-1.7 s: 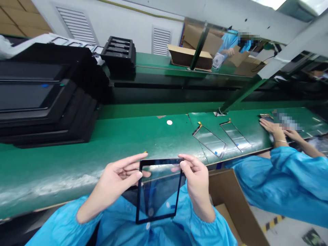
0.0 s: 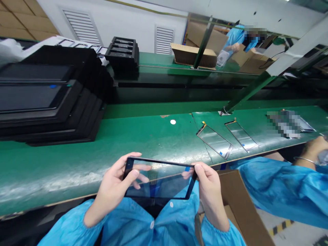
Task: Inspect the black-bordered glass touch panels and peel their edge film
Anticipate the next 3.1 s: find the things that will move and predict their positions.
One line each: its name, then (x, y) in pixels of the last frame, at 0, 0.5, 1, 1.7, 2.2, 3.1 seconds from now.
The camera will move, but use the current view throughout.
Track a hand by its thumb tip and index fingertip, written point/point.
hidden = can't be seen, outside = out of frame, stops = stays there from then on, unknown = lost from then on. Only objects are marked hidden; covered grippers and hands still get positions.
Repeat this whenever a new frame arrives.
black-bordered glass touch panel: (160, 179) (158, 180) (159, 185) (154, 193) (162, 195) (162, 186)
left hand: (141, 165)/(137, 155) (138, 164)/(137, 156) (156, 167)/(162, 167) (153, 165)/(157, 155) (157, 180)/(163, 157) (158, 168)/(162, 163)
right hand: (195, 162)/(188, 168) (194, 161)/(186, 171) (184, 168)/(182, 164) (184, 159)/(173, 170) (166, 169)/(162, 183) (189, 168)/(187, 165)

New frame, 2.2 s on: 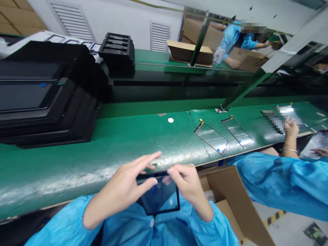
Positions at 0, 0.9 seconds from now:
black-bordered glass touch panel: (160, 193) (160, 185)
left hand: (155, 179)/(161, 156) (155, 166)/(159, 161)
right hand: (164, 167)/(160, 181) (187, 165)/(184, 162)

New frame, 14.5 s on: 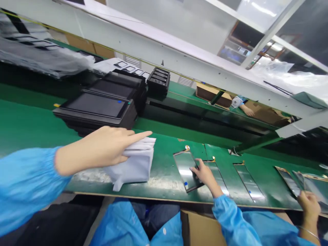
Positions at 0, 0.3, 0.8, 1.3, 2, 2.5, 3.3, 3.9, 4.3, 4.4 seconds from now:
black-bordered glass touch panel: (188, 169) (194, 174) stops
bundle of white foam sleeves: hidden (154, 165) (152, 159) (159, 158) (114, 161) (97, 168) (97, 169) (97, 169) (96, 168) (99, 169)
right hand: (191, 167)/(192, 160) (162, 172)/(180, 145) (160, 159)/(170, 145) (172, 145)/(180, 139) (132, 162)/(137, 146) (136, 148)/(131, 140) (116, 144)/(116, 149) (114, 149)/(116, 153) (114, 149)/(119, 151) (116, 156)/(120, 155)

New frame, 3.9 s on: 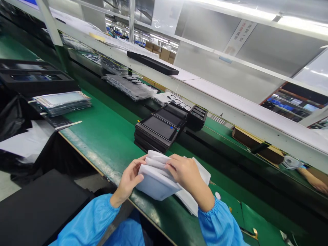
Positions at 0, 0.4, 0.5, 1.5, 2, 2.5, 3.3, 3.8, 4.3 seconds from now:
bundle of white foam sleeves: (158, 177) (159, 176) (159, 178) (159, 180) (161, 175) (165, 164) (111, 124) (120, 144) (120, 144)
stack of black plastic frames: hidden hidden hidden hidden hidden hidden (159, 178) (161, 174) (162, 184)
left hand: (145, 174)/(145, 166) (146, 166)/(144, 169) (146, 166)/(144, 169) (147, 168)/(145, 171) (156, 161)/(152, 150) (160, 159)/(158, 155) (115, 108)/(107, 110) (140, 158)/(138, 137) (155, 182)/(154, 163)
right hand: (167, 165)/(167, 169) (170, 166)/(171, 169) (168, 172)/(171, 172) (171, 167)/(174, 172) (167, 169)/(171, 167) (162, 185)/(177, 165) (167, 178)/(165, 171) (168, 179)/(168, 175) (163, 189)/(167, 184)

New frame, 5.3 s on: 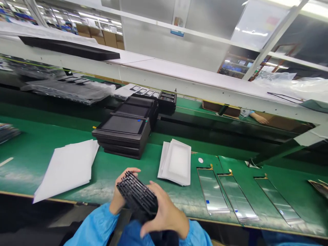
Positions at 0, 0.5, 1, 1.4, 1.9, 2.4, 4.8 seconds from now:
bundle of white foam sleeves: (175, 162) (172, 160) (187, 152) (212, 154) (201, 182) (204, 193) (79, 164)
stack of black plastic frames: (137, 198) (133, 210) (151, 182) (157, 166) stops
left hand: (136, 174)/(139, 174) (138, 188)/(148, 197) (169, 196)/(168, 192) (170, 178)/(172, 178) (189, 187)/(183, 154) (186, 174)/(179, 160) unknown
right hand: (140, 227)/(145, 188) (179, 158)/(182, 156) (191, 146)/(194, 143) (213, 158)/(217, 156) (198, 190)/(207, 176) (218, 188)/(213, 184) (198, 182)/(198, 175)

